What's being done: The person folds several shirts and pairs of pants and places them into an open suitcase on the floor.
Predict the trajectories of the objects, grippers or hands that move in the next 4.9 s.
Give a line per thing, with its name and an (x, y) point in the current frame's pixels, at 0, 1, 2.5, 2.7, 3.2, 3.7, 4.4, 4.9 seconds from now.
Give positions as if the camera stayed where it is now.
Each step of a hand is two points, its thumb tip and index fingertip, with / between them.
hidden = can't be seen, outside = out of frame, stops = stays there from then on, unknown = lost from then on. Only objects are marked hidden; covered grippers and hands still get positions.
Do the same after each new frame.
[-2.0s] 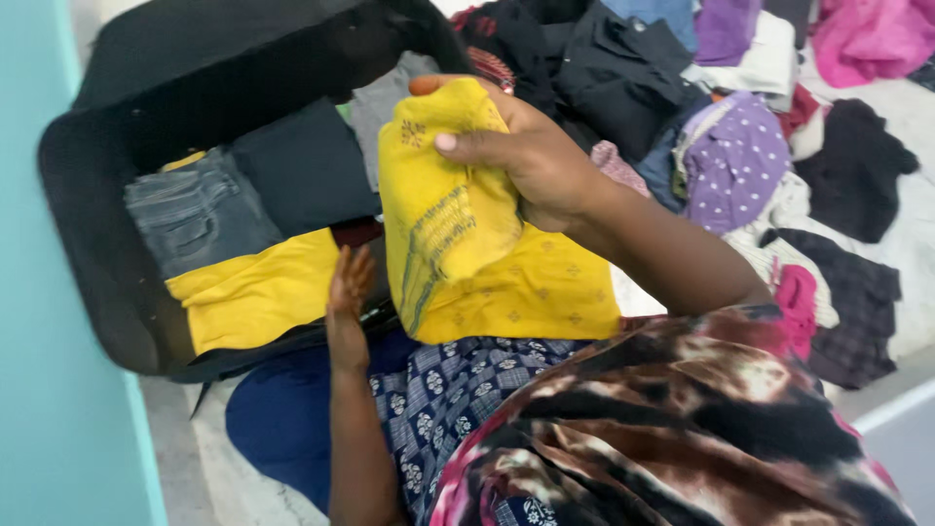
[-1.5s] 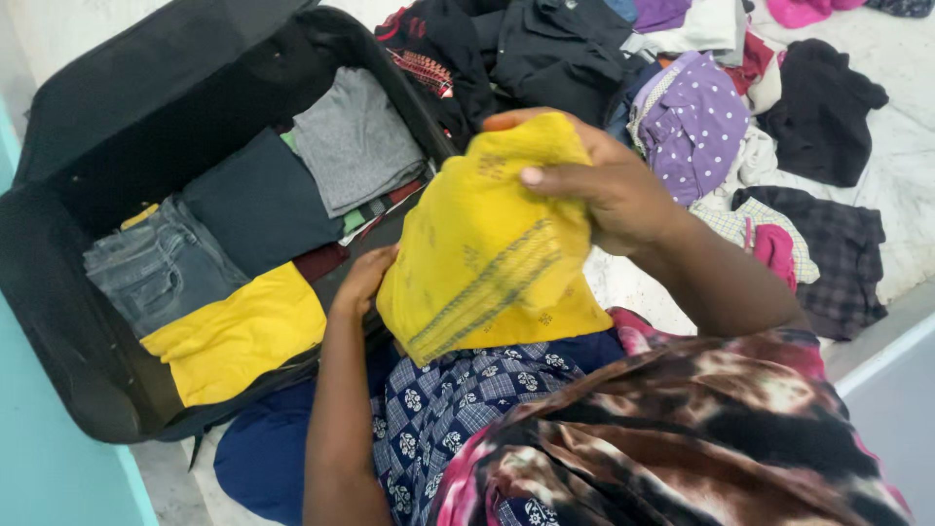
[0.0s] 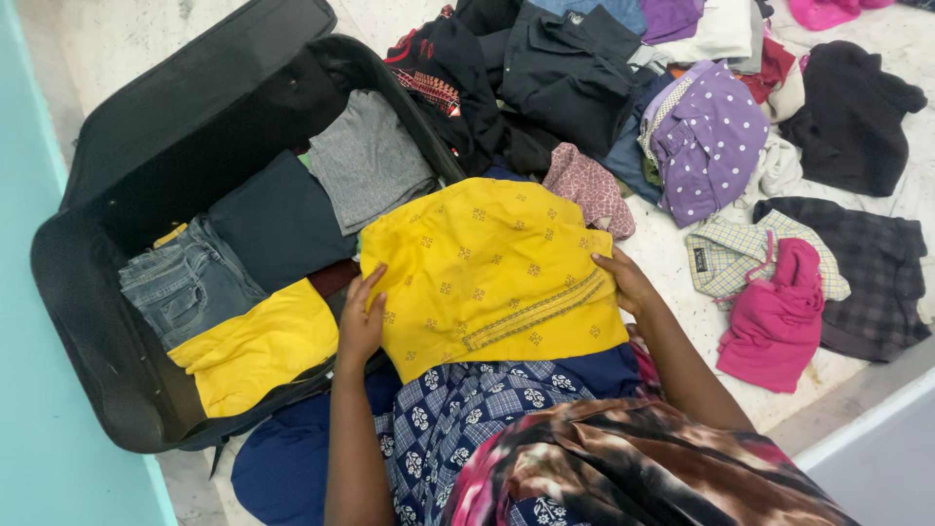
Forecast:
yellow patterned garment: (489, 275) (467, 294) (472, 286) stops
left hand: (385, 293)/(374, 263) (357, 307)/(323, 301) (370, 309)/(349, 268) stops
right hand: (596, 257)/(587, 245) (499, 274)/(502, 237) (429, 279)/(434, 239) (484, 248)/(497, 202) (515, 235)/(529, 208) (472, 346)/(456, 304) (487, 266)/(503, 221) (457, 260)/(463, 220)

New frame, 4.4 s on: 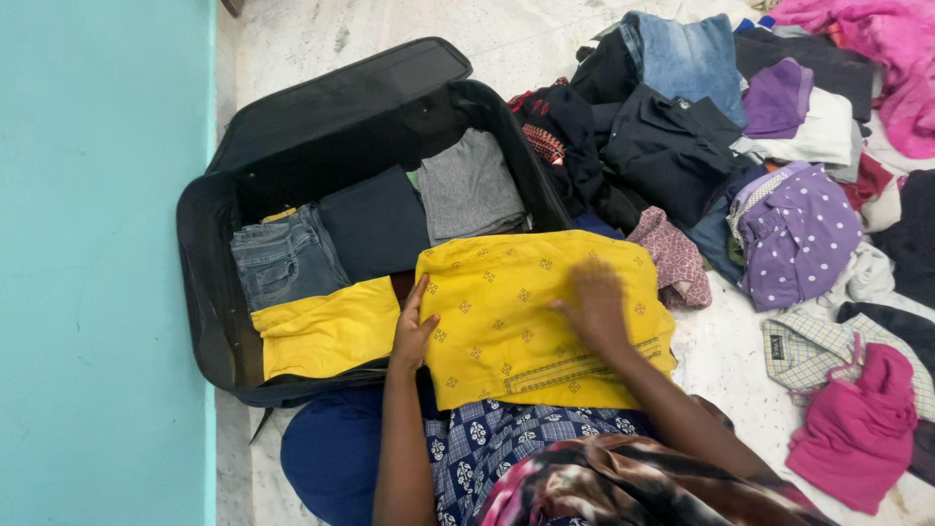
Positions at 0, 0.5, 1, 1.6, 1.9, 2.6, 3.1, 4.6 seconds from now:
right hand: (554, 306)/(576, 268) (526, 294)/(538, 260) (627, 271)/(645, 252) (510, 377)/(513, 329) (590, 322)/(608, 286) (551, 320)/(565, 278) (644, 263)/(653, 254) (543, 320)/(553, 282)

